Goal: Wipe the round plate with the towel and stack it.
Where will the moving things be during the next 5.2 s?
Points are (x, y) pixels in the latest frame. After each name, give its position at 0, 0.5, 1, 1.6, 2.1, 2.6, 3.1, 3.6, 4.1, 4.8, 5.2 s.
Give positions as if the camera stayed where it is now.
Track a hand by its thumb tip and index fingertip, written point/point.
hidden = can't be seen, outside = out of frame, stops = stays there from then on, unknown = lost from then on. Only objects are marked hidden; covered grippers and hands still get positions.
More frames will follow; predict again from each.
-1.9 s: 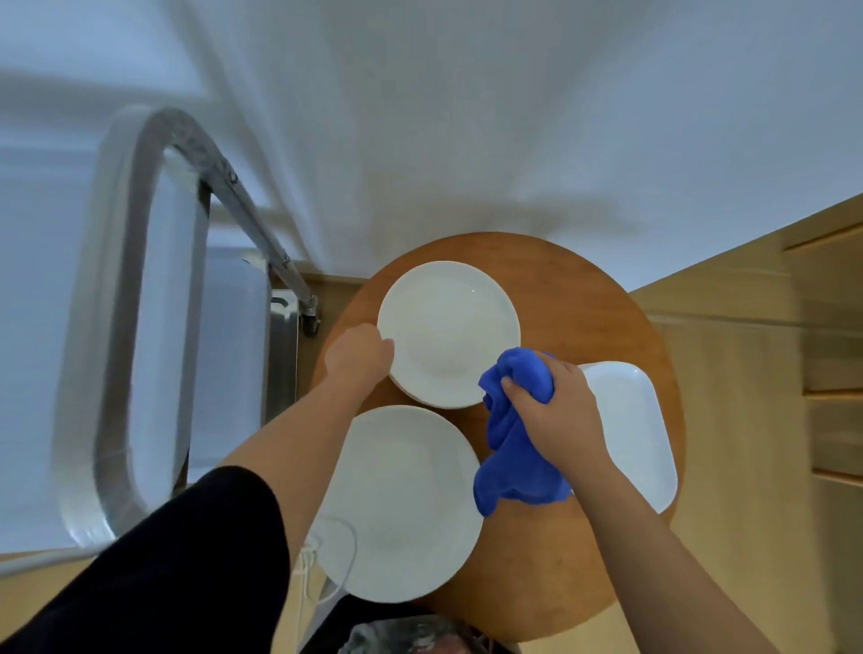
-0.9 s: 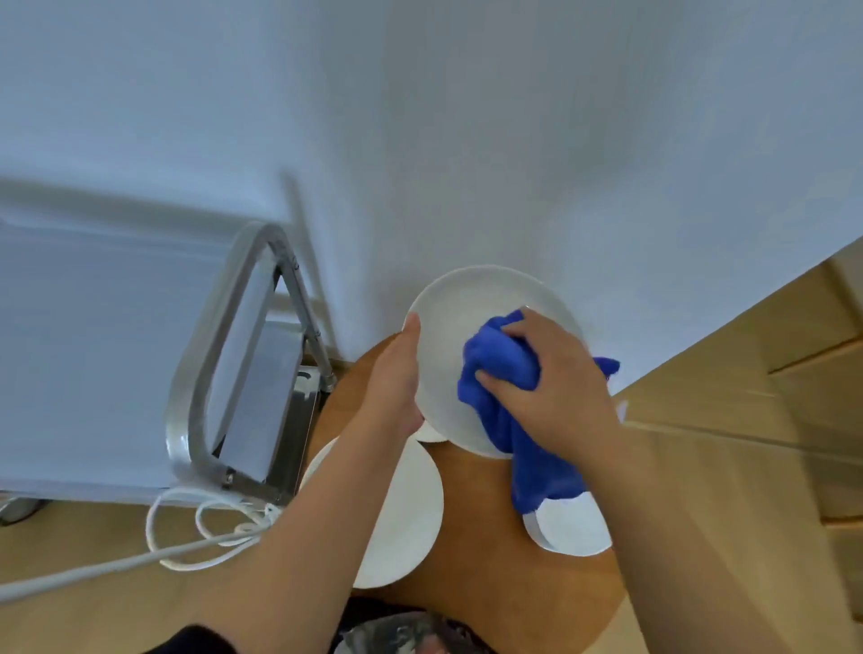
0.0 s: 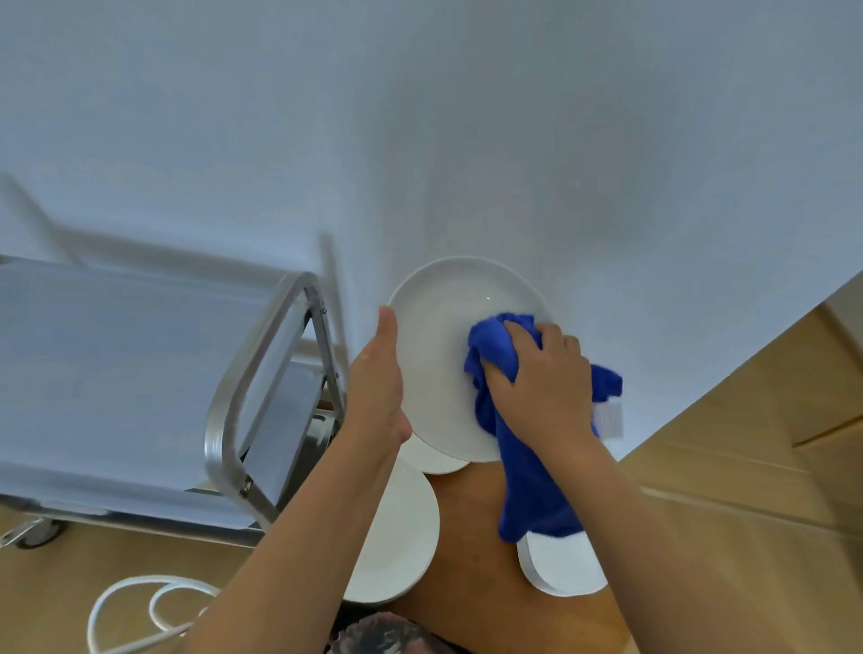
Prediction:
blue towel: (526, 425) (480, 501) (509, 417) (456, 437) (479, 435) (512, 532) (550, 402) (469, 367) (551, 404) (561, 469) (498, 470)
round white plate: (472, 359) (482, 355) (504, 362) (471, 354) (469, 353) (481, 378) (426, 342) (440, 394) (460, 337) (467, 366) (482, 322)
left hand: (384, 304)/(410, 327) (397, 305)/(427, 329) (436, 298)/(464, 321) (402, 289)/(426, 316) (408, 293)/(426, 317) (379, 331)/(424, 365) (354, 282)/(360, 336) (407, 305)/(388, 358) (388, 267)/(371, 329) (406, 285)/(437, 298) (480, 303)/(497, 325)
right hand: (494, 350)/(508, 317) (433, 427)/(426, 422) (533, 314)/(544, 312) (414, 469)/(427, 390) (448, 445)/(457, 402) (546, 403)/(555, 348) (565, 345)/(579, 327) (426, 366)/(441, 284) (560, 338)/(550, 308) (553, 362)/(546, 353) (524, 367)/(500, 370)

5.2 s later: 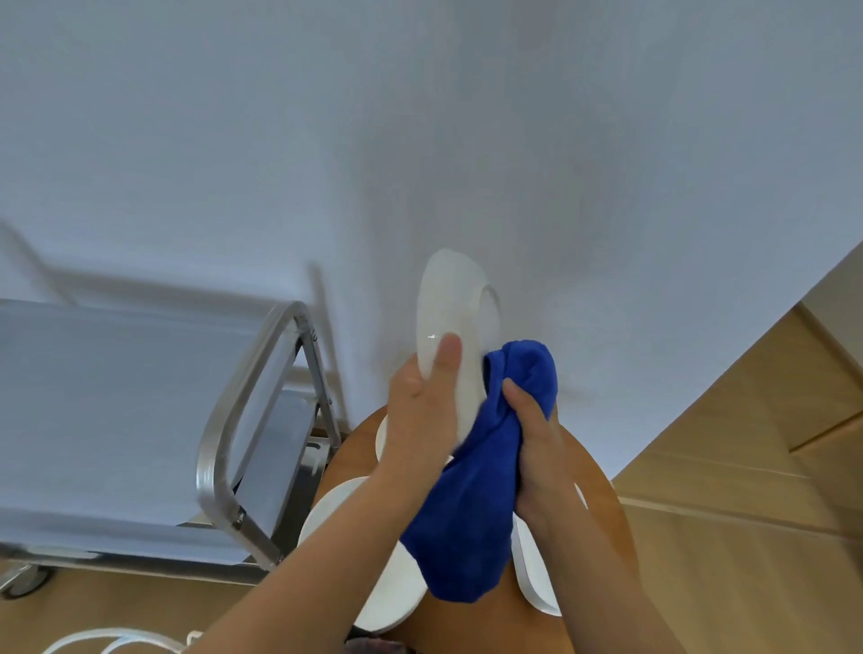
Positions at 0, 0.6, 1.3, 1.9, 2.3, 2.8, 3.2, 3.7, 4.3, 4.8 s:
blue towel: (479, 485) (514, 490) (528, 530) (507, 569) (429, 505) (397, 611) (478, 545) (449, 529) (452, 471) (457, 469)
round white plate: (456, 344) (461, 389) (458, 428) (382, 502) (392, 516) (388, 501) (366, 536) (366, 557) stops
left hand: (451, 327)/(468, 346) (504, 445)/(515, 396) (397, 400)/(379, 355) (321, 491)/(331, 489) (336, 493)/(346, 508) (329, 482)/(327, 505) (312, 510)/(321, 520) (308, 531)/(294, 550) (386, 451)/(379, 460) (379, 439)/(373, 431)
right hand: (497, 385)/(477, 388) (550, 379)/(513, 387) (533, 451)/(526, 443) (493, 495)/(501, 486) (404, 499)/(441, 460) (368, 588)/(371, 572) (452, 598)/(459, 522) (412, 583)/(444, 520) (412, 511)/(434, 478) (412, 491)/(450, 479)

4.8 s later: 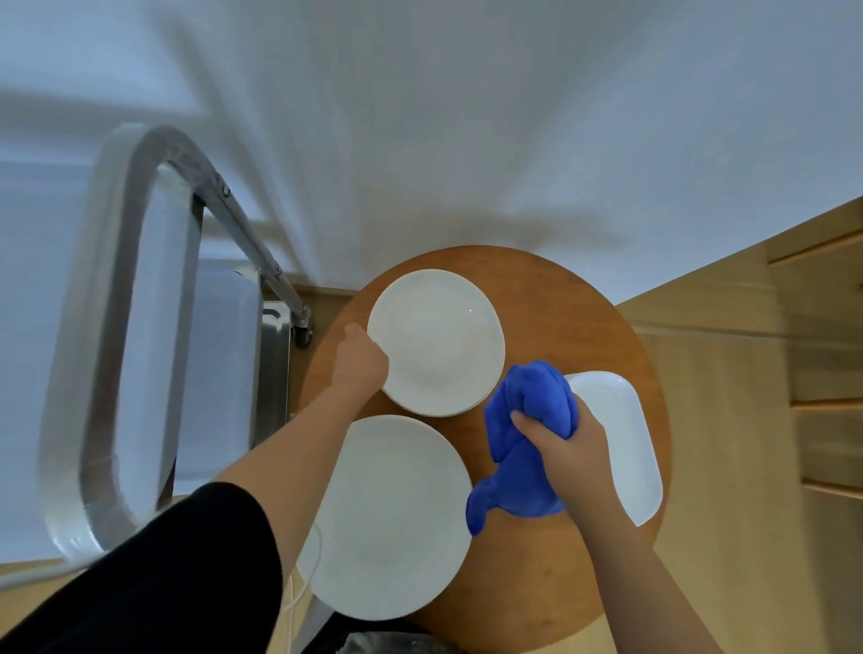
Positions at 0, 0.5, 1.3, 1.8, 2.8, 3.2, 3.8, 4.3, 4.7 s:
blue towel: (523, 445) (574, 464) (691, 515) (606, 521) outside (686, 591) (555, 584) (771, 557) (836, 502)
round white plate: (436, 341) (443, 344) (629, 577) outside hidden hidden outside outside hidden
left hand: (368, 346)/(357, 331) (380, 376)/(368, 340) (401, 393)/(423, 355) (470, 455)/(502, 395) outside/(533, 485) outside/(519, 603) (513, 558)/(560, 591) (457, 413)/(469, 365) (535, 486)/(541, 407)
right hand: (467, 509)/(502, 443) (548, 438)/(569, 425) (667, 410)/(666, 393) (505, 444)/(540, 293) (639, 612)/(632, 510) (675, 565)/(721, 365) (641, 476)/(635, 451) (833, 433)/(851, 342) (748, 433)/outside

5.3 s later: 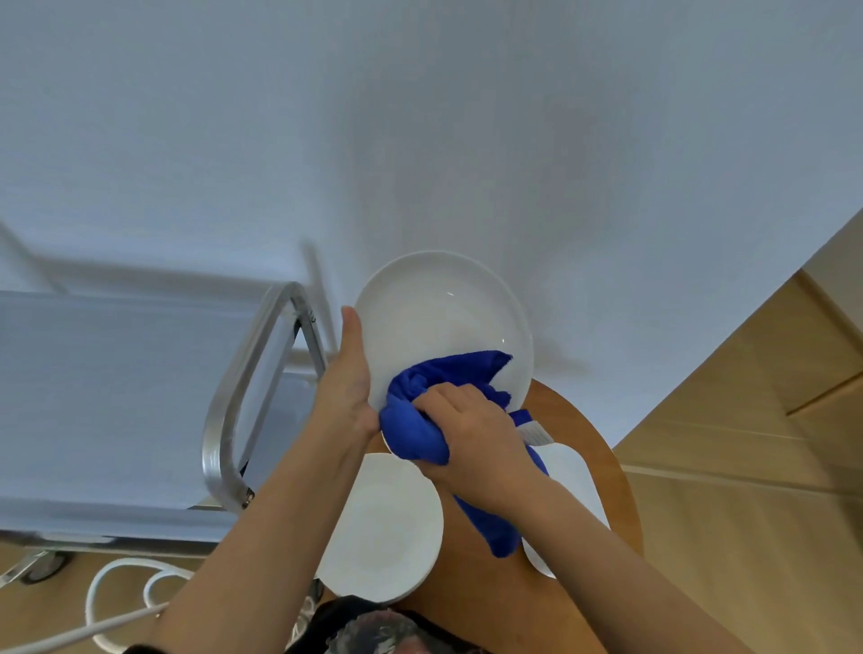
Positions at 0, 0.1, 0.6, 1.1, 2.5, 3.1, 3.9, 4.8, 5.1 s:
blue towel: (438, 411) (447, 409) (515, 464) (467, 476) (523, 527) (452, 369) (463, 469) (480, 471) (495, 428)
round white plate: (442, 348) (442, 349) (445, 389) (429, 378) (442, 384) (426, 410) (444, 344) (421, 359) (431, 378)
left hand: (352, 303)/(400, 330) (352, 303)/(398, 330) (372, 319)/(402, 346) (341, 313)/(373, 337) (344, 330)/(368, 351) (399, 306)/(398, 357) (345, 306)/(377, 324) (386, 312)/(400, 321) (428, 335)/(451, 344)
right hand: (409, 454)/(410, 408) (425, 467)/(420, 420) (473, 394)/(481, 363) (450, 460)/(451, 450) (500, 430)/(511, 397) (401, 390)/(409, 293) (526, 361)/(528, 383) (508, 388)/(509, 379) (466, 340)/(466, 303)

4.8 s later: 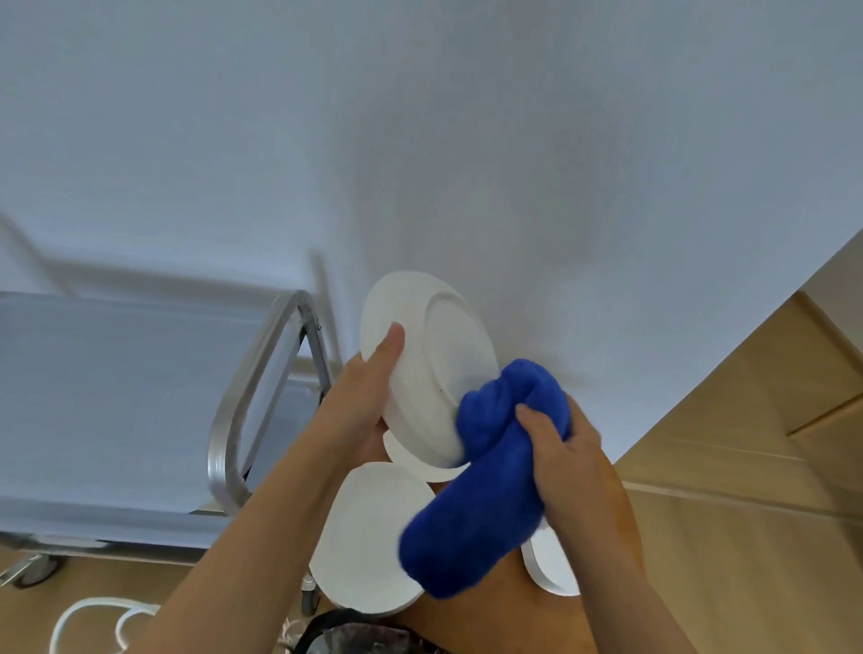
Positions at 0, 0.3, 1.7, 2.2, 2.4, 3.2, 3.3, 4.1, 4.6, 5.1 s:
blue towel: (485, 479) (501, 437) (468, 527) (490, 530) (494, 531) (469, 515) (467, 501) (461, 448) (489, 408) (507, 447)
round white plate: (429, 368) (439, 386) (385, 460) (374, 474) (377, 497) (379, 532) stops
round white plate: (425, 465) (425, 465) (425, 465) (425, 465) (425, 465) (425, 465) (425, 465) (412, 361) (406, 320) (423, 325)
left hand: (397, 321)/(409, 330) (438, 344)/(458, 354) (369, 413)/(372, 427) (412, 488)/(402, 459) (419, 533)/(425, 493) (421, 568)/(416, 534) (400, 487)/(395, 473) (394, 417)/(393, 434) (399, 374)/(413, 396) (417, 368)/(448, 385)
right hand: (514, 398)/(514, 389) (474, 350)/(474, 314) (444, 547)/(437, 505) (477, 517)/(476, 465) (482, 518)/(483, 469) (460, 498)/(466, 461) (460, 485)/(468, 448) (457, 436)/(470, 412) (509, 378)/(500, 371) (475, 361)/(528, 328)

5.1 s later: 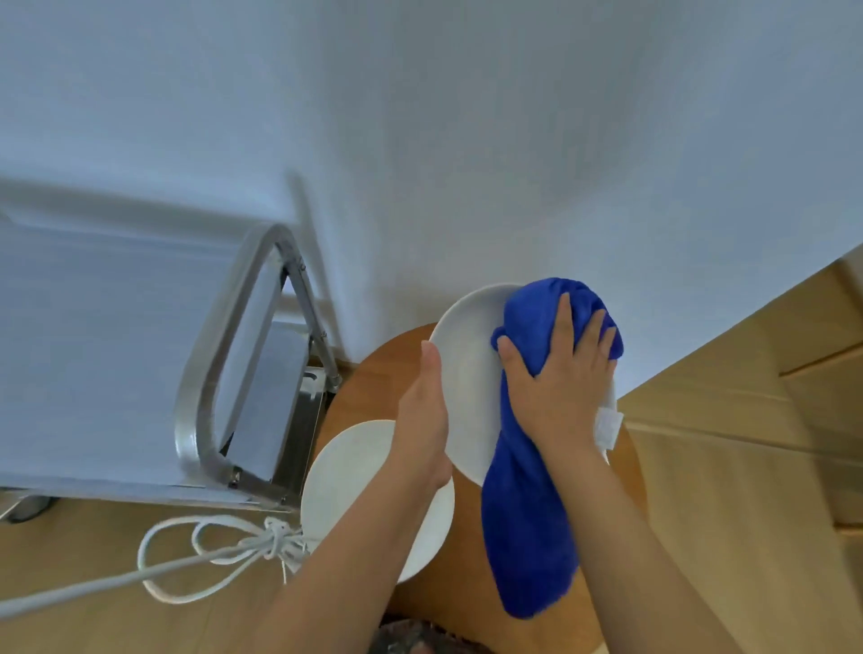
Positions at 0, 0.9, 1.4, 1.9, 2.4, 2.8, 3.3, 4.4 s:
blue towel: (539, 438) (559, 439) (539, 484) (522, 436) (526, 428) (552, 511) (645, 423) (542, 451)
round white plate: (506, 384) (490, 360) (548, 384) (519, 344) (494, 345) (509, 299) (451, 339) (495, 298)
left hand: (431, 342)/(467, 360) (373, 290)/(411, 311) (446, 306)/(476, 313) (389, 274)/(439, 294) (396, 244)/(424, 277) (383, 219)/(421, 209) (317, 237)/(335, 305) (324, 264)/(371, 283)
right hand: (503, 332)/(573, 290) (545, 401)/(539, 398) (448, 390)/(440, 300) (476, 453)/(509, 341) (504, 462)/(523, 407) (545, 412)/(571, 389) (616, 396)/(628, 409) (574, 354)/(641, 249)

